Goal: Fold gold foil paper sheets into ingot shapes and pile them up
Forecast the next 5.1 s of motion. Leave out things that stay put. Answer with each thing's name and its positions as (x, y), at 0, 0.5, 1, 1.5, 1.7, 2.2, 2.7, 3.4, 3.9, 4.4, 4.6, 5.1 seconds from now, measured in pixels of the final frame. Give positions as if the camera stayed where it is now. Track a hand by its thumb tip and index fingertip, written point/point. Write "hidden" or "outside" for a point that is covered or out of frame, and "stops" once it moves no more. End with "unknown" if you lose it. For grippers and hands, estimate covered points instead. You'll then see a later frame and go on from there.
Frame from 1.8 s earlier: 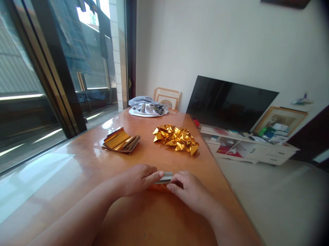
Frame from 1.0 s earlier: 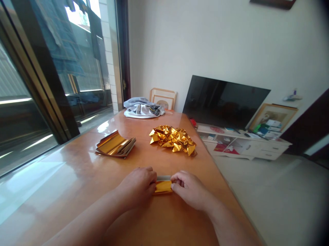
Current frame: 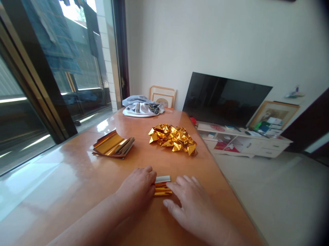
gold foil paper sheet: (162, 187) (159, 187) (156, 188) (156, 187) (155, 188) (155, 190) (161, 180) (163, 177) (163, 178) (164, 177) (164, 180) (164, 183)
left hand: (152, 184)/(152, 188) (149, 188)/(150, 188) (146, 191)/(149, 187) (145, 187)/(147, 181) (145, 187)/(146, 183) (145, 190)/(146, 184) (153, 177)/(154, 168) (158, 174)/(154, 172) (159, 171)/(157, 172) (161, 171)/(157, 173) (158, 176)/(153, 179) (151, 180)/(154, 172)
right hand: (168, 204)/(168, 196) (164, 209)/(165, 195) (164, 207)/(164, 194) (167, 187)/(166, 183) (167, 187)/(163, 172) (166, 190)/(166, 191) (168, 182)/(172, 185) (170, 176)/(168, 178) (170, 176)/(168, 179) (176, 177)/(176, 171) (176, 178)/(176, 174) (176, 181)/(173, 176)

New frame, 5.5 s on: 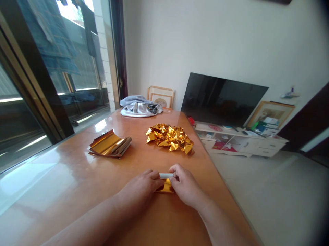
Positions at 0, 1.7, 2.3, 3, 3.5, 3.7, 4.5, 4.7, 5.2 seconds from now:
left hand: (159, 189)/(165, 194) (159, 186)/(162, 191) (151, 186)/(157, 178) (152, 187)/(154, 183) (153, 186)/(154, 185) (154, 187)/(154, 186) (147, 188)/(150, 184) (147, 189)/(150, 185) (150, 188)/(150, 187)

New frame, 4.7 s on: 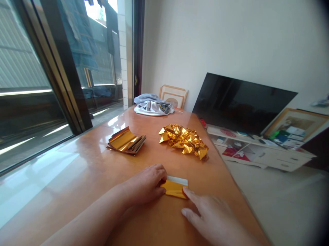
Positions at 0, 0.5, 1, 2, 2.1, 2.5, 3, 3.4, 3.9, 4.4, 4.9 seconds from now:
left hand: (163, 191)/(165, 186) (165, 190)/(165, 188) (168, 191)/(168, 201) (169, 193)/(174, 196) (169, 193)/(174, 195) (172, 192)/(175, 194) (171, 192)/(174, 193) (164, 190)/(170, 196) (157, 190)/(167, 195) (157, 189)/(170, 193) (168, 186)/(171, 191)
right hand: (188, 210)/(185, 191) (186, 212)/(184, 192) (185, 213)/(185, 189) (188, 217)/(193, 188) (187, 215)/(193, 186) (172, 229)/(179, 198) (184, 220)/(188, 198) (175, 215)/(178, 204) (167, 219)/(171, 202) (157, 221)/(162, 199) (184, 204)/(189, 205)

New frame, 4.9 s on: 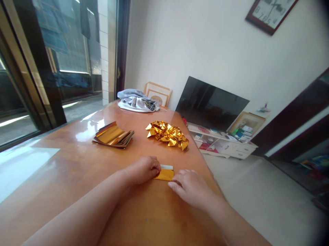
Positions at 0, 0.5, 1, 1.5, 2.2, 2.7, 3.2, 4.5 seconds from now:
left hand: (157, 172)/(160, 176) (157, 168)/(160, 168) (156, 168)/(162, 164) (158, 168)/(161, 169) (159, 167)/(156, 173) (154, 169)/(154, 168) (158, 170)/(159, 166) (160, 174)/(163, 178)
right hand: (171, 183)/(174, 184) (172, 171)/(170, 165) (174, 171)/(173, 168) (175, 171)/(174, 172) (174, 170)/(175, 176) (174, 170)/(173, 172) (172, 170)/(172, 167) (176, 167)/(177, 174)

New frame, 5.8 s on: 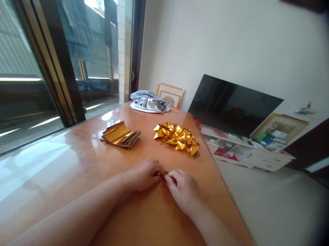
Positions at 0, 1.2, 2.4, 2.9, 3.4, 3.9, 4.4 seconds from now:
gold foil paper sheet: (165, 175) (169, 175) (172, 174) (174, 174) (174, 175) stops
left hand: (160, 178)/(164, 179) (159, 179)/(163, 184) (159, 178)/(162, 183) (163, 182)/(172, 182) (164, 185)/(172, 186) (165, 186)/(172, 186) (168, 187)/(173, 187)
right hand: (169, 178)/(169, 182) (174, 177)/(175, 178) (176, 185)/(170, 180) (177, 183)/(171, 181) (177, 185)/(172, 182) (178, 189)/(172, 182) (179, 197)/(175, 191)

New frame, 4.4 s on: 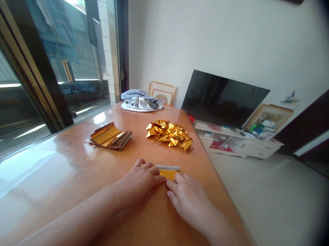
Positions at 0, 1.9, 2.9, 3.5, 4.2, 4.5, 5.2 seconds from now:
gold foil paper sheet: (167, 174) (170, 174) (170, 179) (169, 178) (165, 178) (165, 176) (164, 175)
right hand: (171, 193)/(168, 187) (181, 171)/(179, 171) (177, 175)/(177, 166) (181, 174)/(178, 172) (173, 184)/(173, 189) (171, 180)/(175, 183) (170, 179)/(176, 182)

